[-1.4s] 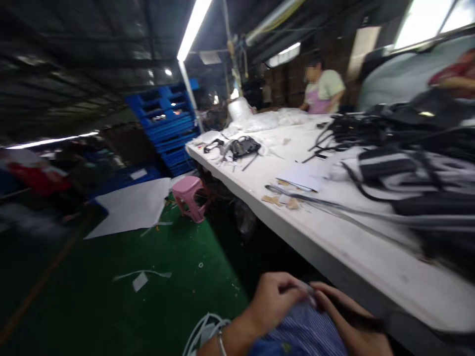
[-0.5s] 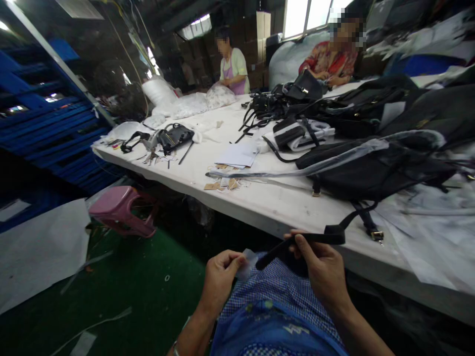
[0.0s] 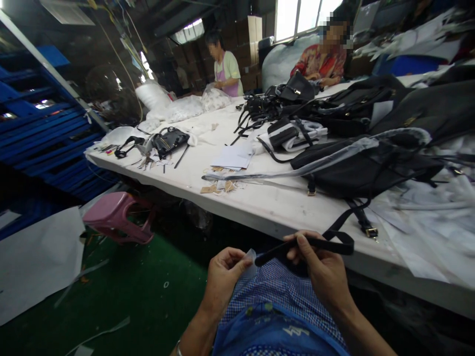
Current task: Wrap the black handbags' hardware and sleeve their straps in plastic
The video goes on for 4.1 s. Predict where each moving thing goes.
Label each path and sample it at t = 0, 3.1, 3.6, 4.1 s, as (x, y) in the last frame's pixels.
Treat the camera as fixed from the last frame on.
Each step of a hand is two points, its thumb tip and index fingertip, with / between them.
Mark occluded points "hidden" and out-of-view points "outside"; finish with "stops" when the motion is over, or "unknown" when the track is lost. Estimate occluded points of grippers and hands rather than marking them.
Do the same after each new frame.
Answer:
clear plastic strap sleeve: (249, 261) hidden hidden (294, 246)

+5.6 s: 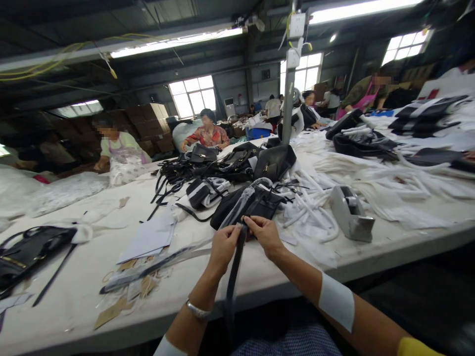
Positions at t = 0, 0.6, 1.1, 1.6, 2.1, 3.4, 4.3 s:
black handbag with straps: (245, 208) (248, 208) (247, 209) (249, 212) (247, 213) (243, 218) (246, 214)
clear plastic strap sleeve: (233, 277) (234, 271) (242, 255) (247, 247) (247, 249) (223, 279) (229, 289)
left hand: (241, 225)/(247, 233) (244, 214)/(246, 223) (252, 206)/(253, 217) (259, 198)/(259, 206) (259, 194)/(260, 202) (202, 263)/(223, 260) (229, 323)/(236, 325)
right hand: (246, 219)/(245, 226) (252, 206)/(251, 210) (261, 193)/(258, 197) unknown

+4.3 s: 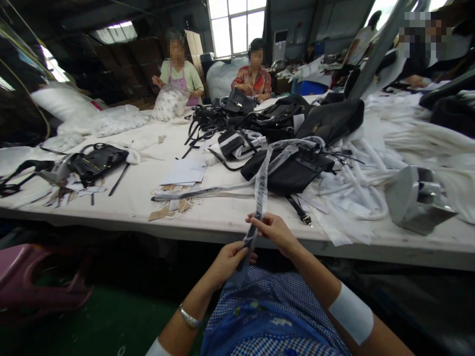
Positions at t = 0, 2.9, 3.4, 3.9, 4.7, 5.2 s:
clear plastic strap sleeve: (255, 225) hidden (280, 233) (325, 243) (319, 242) (320, 238)
right hand: (253, 218)/(249, 217) (323, 170)/(324, 167) (296, 236)/(281, 238) (343, 229)/(335, 229) (302, 250)/(298, 256) (317, 235)/(308, 232)

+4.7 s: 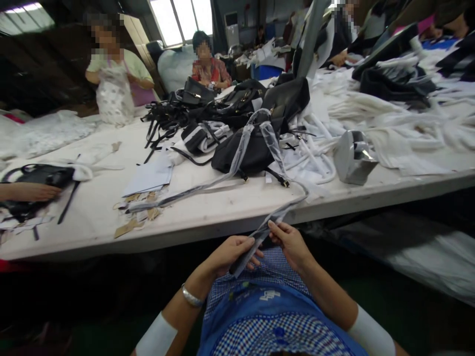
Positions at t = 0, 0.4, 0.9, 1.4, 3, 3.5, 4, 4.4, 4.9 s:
clear plastic strap sleeve: (282, 212) (283, 208) (277, 210) (272, 211) hidden hidden (277, 184) (273, 182) (271, 181)
left hand: (256, 240)/(262, 251) (246, 264)/(245, 276) unknown
right hand: (269, 223)/(268, 229) (279, 206)/(274, 206) unknown

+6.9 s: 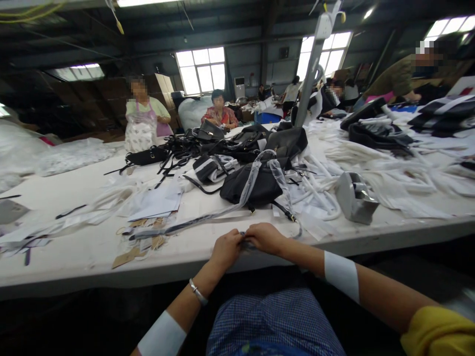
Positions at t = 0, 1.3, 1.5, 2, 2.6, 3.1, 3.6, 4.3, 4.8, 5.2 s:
clear plastic strap sleeve: (289, 208) (282, 206) (280, 203) (277, 200) (274, 200) (272, 199) (266, 197) stops
right hand: (249, 239)/(248, 240) (244, 237)/(246, 239) (247, 238)/(245, 242) (246, 237)/(244, 238) (249, 237)/(244, 240) (248, 239)/(245, 242) (245, 235)/(243, 238) (250, 228)/(243, 230) (247, 231)/(246, 233) (248, 230)/(249, 230)

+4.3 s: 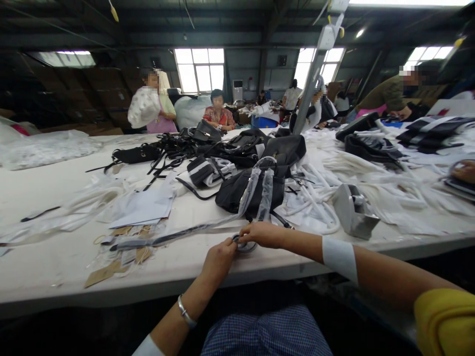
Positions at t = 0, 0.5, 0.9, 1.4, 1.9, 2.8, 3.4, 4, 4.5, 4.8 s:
black handbag with straps: (250, 192) (250, 192) (250, 192) (252, 190) (259, 193) (262, 198) (266, 197) (267, 199) (263, 200) (267, 202)
clear plastic strap sleeve: (264, 206) (265, 207) (263, 205) (260, 213) (276, 225) (282, 221) (279, 229) (285, 246) (287, 247) (287, 239)
left hand: (234, 249)/(237, 248) (240, 251)/(241, 246) (237, 248)/(240, 248) (246, 250)/(244, 252) (273, 270)/(273, 269) (276, 255)/(281, 251) (277, 254)/(279, 258) (280, 272)/(278, 257) (285, 269)/(285, 263) (282, 268)/(286, 267)
right hand: (248, 241)/(240, 243) (245, 244)/(243, 246) (246, 242)/(246, 242) (266, 239)/(264, 245) (280, 260)/(274, 262) (287, 246)/(277, 246) (289, 266)/(279, 254) (287, 275)/(280, 268) (295, 272)/(285, 262) (289, 264)/(282, 261)

